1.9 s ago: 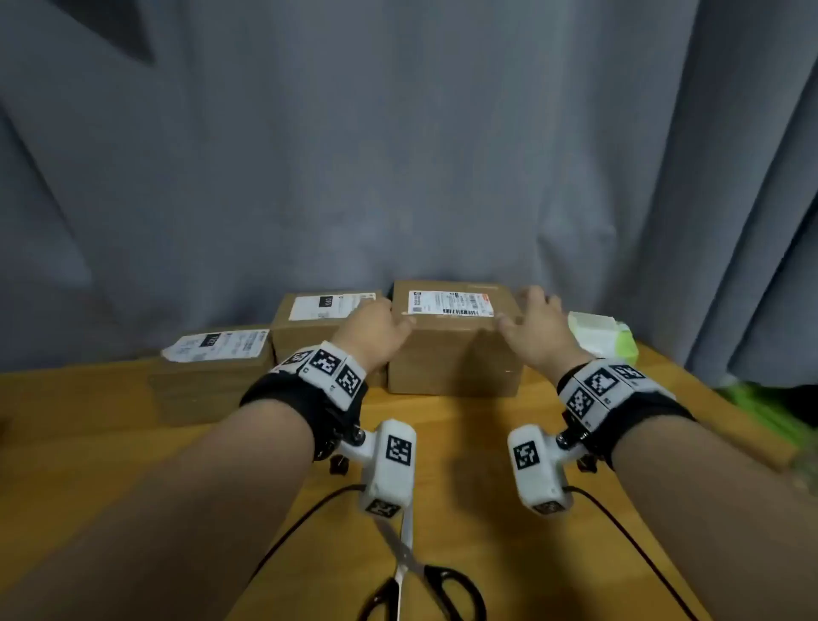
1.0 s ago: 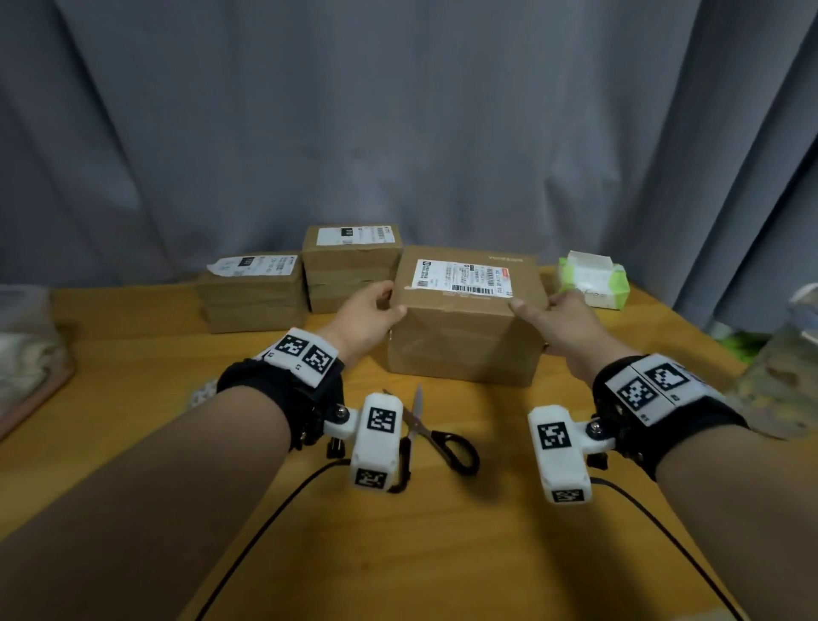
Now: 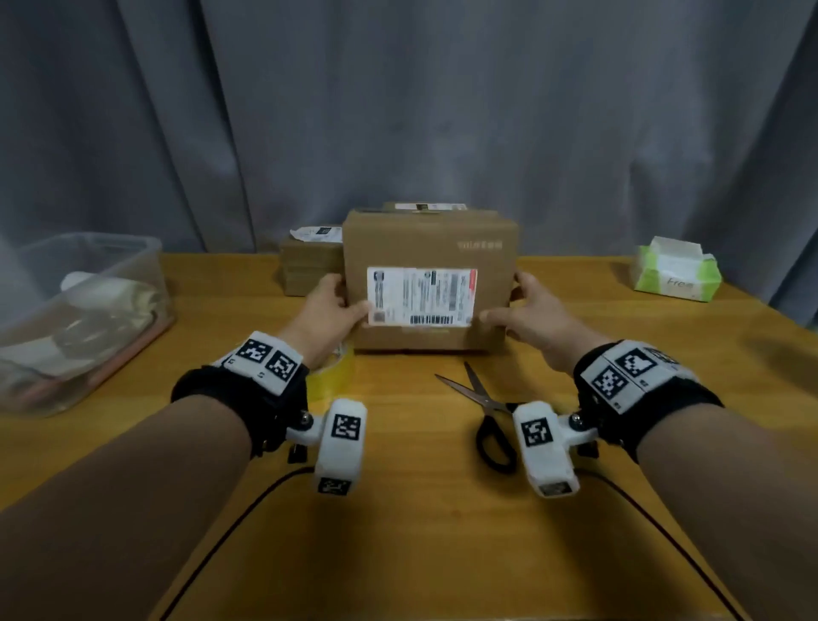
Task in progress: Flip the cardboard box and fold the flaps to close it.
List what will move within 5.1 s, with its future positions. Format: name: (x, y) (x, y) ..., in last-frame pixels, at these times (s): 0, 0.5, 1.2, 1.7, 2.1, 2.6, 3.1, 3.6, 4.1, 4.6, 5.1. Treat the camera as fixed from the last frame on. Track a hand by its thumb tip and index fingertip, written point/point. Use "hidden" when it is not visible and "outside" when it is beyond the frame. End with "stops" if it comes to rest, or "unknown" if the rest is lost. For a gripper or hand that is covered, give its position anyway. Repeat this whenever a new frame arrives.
large brown cardboard box: (429, 282) (427, 278) (444, 267) (429, 293) (400, 298) (414, 307) (426, 335) (427, 336) (425, 339) (420, 333) (425, 344)
yellowish roll of packing tape: (330, 374) (330, 374) (330, 374) (330, 374) (330, 374) (330, 374) (330, 374) (330, 374) (330, 374) (330, 374) (294, 308)
black-handled scissors: (491, 408) (491, 408) (491, 408) (491, 408) (491, 408) (514, 392) (532, 455) stops
left hand: (374, 299)/(354, 282) (363, 213)/(365, 240) (381, 258)/(367, 251) (360, 319)/(355, 293) (395, 283)/(351, 247) (434, 320)/(415, 286) (388, 297)/(383, 298) (396, 287)/(388, 301) (395, 278)/(384, 288) (345, 275)/(342, 285) (321, 314)/(305, 279)
right hand: (481, 313)/(497, 274) (487, 224)/(484, 247) (500, 259)/(519, 246) (481, 320)/(509, 270) (438, 346)/(471, 294) (492, 388)/(499, 375) (467, 270)/(453, 266) (414, 289)/(406, 277) (404, 289)/(405, 283) (386, 285)/(406, 277) (395, 263)/(398, 247)

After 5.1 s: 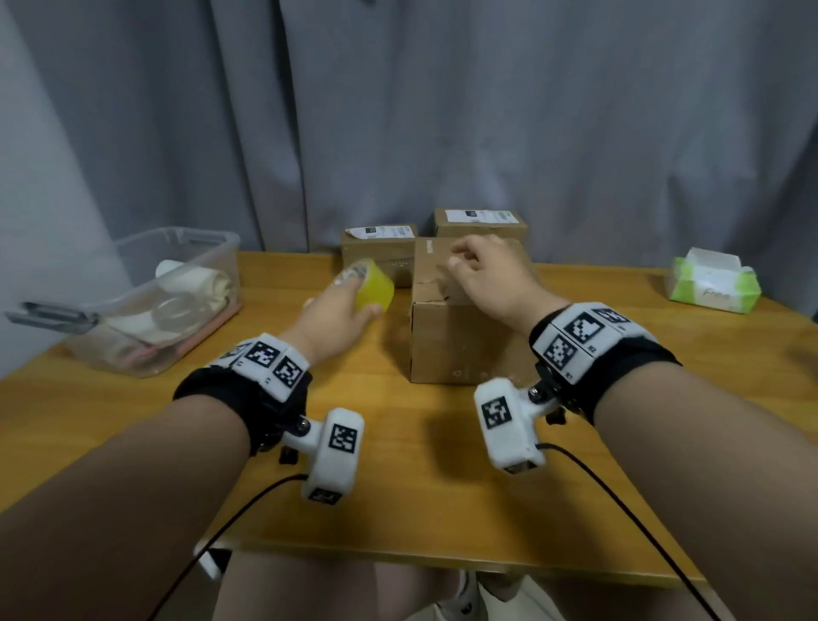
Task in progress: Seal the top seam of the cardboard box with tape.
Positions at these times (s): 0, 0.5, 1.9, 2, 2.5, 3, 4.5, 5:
yellowish roll of packing tape: (366, 288) (425, 216) (465, 251) (467, 246) (466, 225) (467, 216) (492, 256) (481, 249)
left hand: (378, 301)/(363, 271) (429, 244)/(434, 234) (469, 242)/(476, 243) (464, 238)/(479, 237) (455, 187)/(442, 215) (459, 183)/(462, 203) (491, 232)/(484, 186) (479, 211)/(463, 198)
right hand: (448, 257)/(448, 245) (441, 245)/(442, 196) (481, 211)/(473, 210) (489, 203)/(475, 215) (516, 196)/(473, 229) (511, 173)/(478, 194) (526, 205)/(509, 232) (513, 199)/(506, 204)

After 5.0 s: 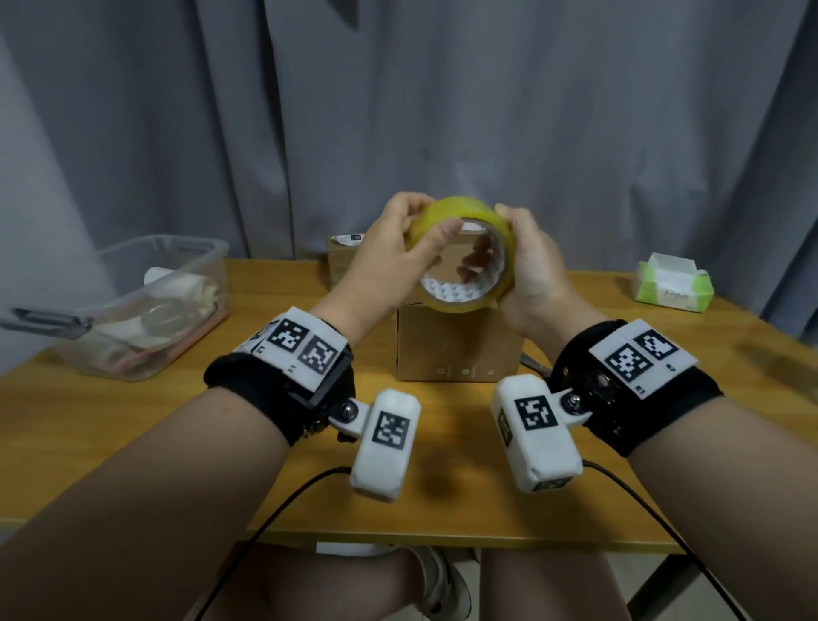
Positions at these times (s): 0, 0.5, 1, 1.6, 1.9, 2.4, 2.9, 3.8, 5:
yellowish roll of packing tape: (459, 253) (451, 289) (445, 295) (415, 275) (437, 226) (412, 224) (423, 239) (410, 246) (357, 289)
left hand: (458, 220)/(443, 208) (455, 229)/(465, 249) (444, 236)/(458, 253) (410, 226)/(394, 218) (450, 251)/(443, 229) (423, 248)/(440, 212) (413, 245)/(433, 240) (419, 217)/(401, 231) (388, 250)/(362, 271)
right hand: (488, 209)/(481, 214) (491, 208)/(485, 200) (492, 208)/(491, 190) (429, 260)/(421, 223) (440, 204)/(445, 170) (452, 215)/(443, 195) (459, 223)/(463, 226) (435, 218)/(425, 230) (412, 246)/(416, 259)

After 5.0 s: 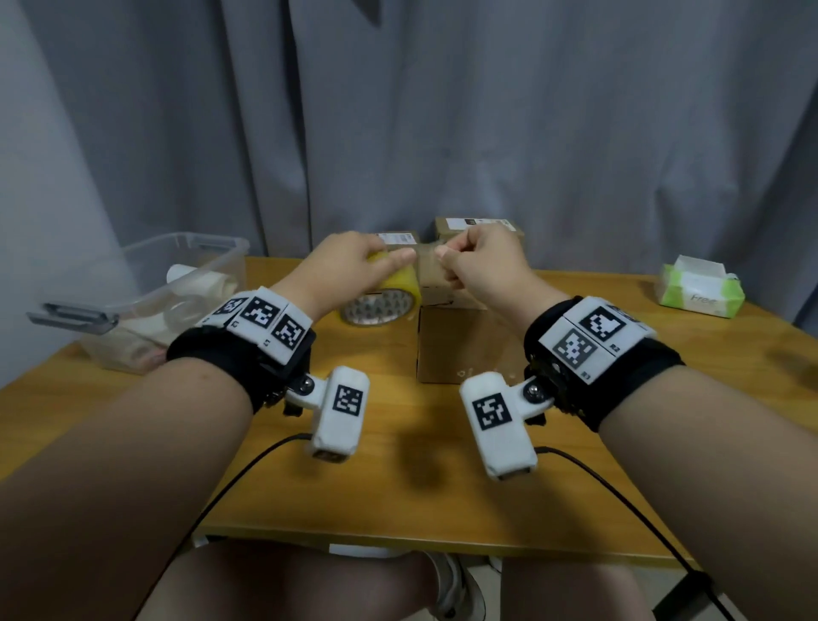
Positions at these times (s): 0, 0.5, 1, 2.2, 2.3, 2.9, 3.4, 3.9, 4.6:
large brown cardboard box: (473, 323) (473, 323) (473, 323) (473, 323) (473, 323) (493, 314) (490, 306) stops
yellowish roll of packing tape: (380, 289) (417, 310) (420, 343) (404, 334) (404, 334) (410, 342) (424, 341) (412, 352) (417, 361)
left hand: (413, 250)/(384, 271) (444, 259)/(419, 288) (455, 285)/(452, 286) (446, 285)/(414, 303) (446, 286)/(415, 302) (452, 294)/(418, 316) (446, 287)/(428, 322) (444, 300)/(415, 320) (451, 317)/(442, 326)
right hand: (436, 246)/(440, 259) (490, 268)/(487, 268) (503, 265)/(510, 267) (492, 270)/(509, 284) (493, 273)/(510, 286) (477, 272)/(474, 251) (477, 283)/(475, 264) (475, 281)/(470, 261) (462, 295)/(461, 266)

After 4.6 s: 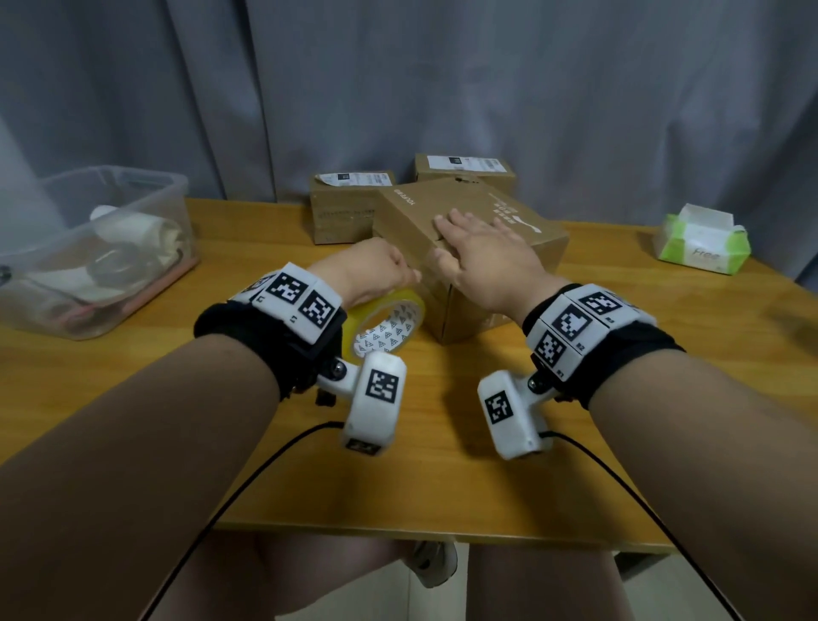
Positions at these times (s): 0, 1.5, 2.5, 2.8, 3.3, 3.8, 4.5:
yellowish roll of packing tape: (383, 323) (387, 324) (409, 326) stops
black-handled scissors: hidden hidden (569, 345) (609, 271) (525, 337) (492, 318) (489, 313)
left hand: (423, 272)/(414, 282) (422, 272)/(416, 274) (447, 270)/(424, 273) (444, 272)/(433, 286) (443, 277)/(433, 289) (438, 281)/(434, 290) (439, 282)/(431, 285)
right hand: (437, 246)/(438, 211) (433, 246)/(438, 209) (558, 358)/(562, 335) (588, 301)/(596, 283) (504, 326)/(508, 356) (478, 314)/(475, 328) (476, 331)/(486, 328)

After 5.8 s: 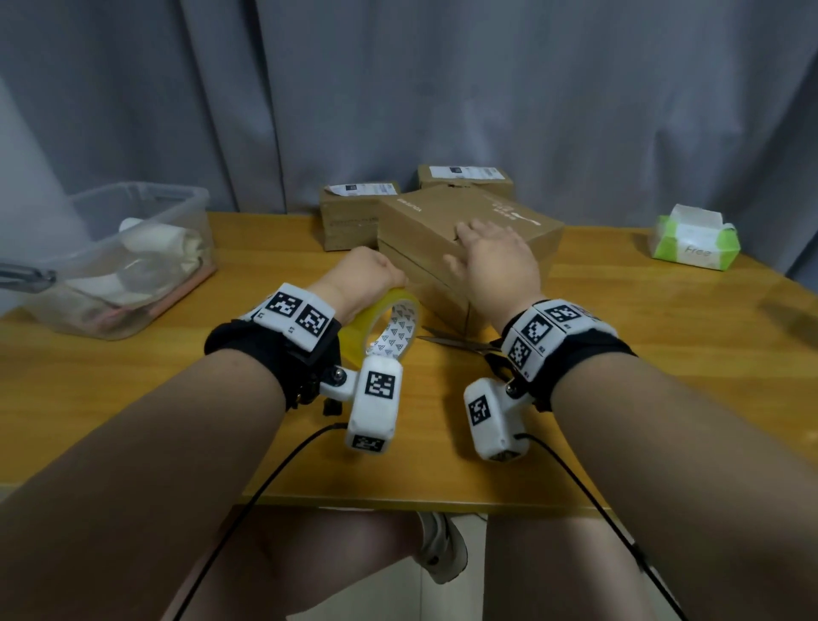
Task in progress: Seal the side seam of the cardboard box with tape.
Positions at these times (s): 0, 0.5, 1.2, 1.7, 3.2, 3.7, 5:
large brown cardboard box: (467, 259) (470, 263) (485, 255) stops
yellowish roll of packing tape: (381, 327) (381, 330) (446, 288) (486, 291) (555, 271) (567, 283) (570, 289)
left hand: (410, 278)/(406, 284) (409, 276)/(407, 285) (444, 222)/(439, 226) (471, 226)/(443, 216) (505, 244)/(501, 249) (501, 198)/(493, 203) (474, 222)/(453, 220)
right hand: (450, 251)/(459, 230) (458, 220)/(466, 245) (449, 235)/(452, 252) (469, 235)/(475, 240) (520, 232)/(504, 214) (521, 212)/(558, 227) (511, 233)/(557, 235)

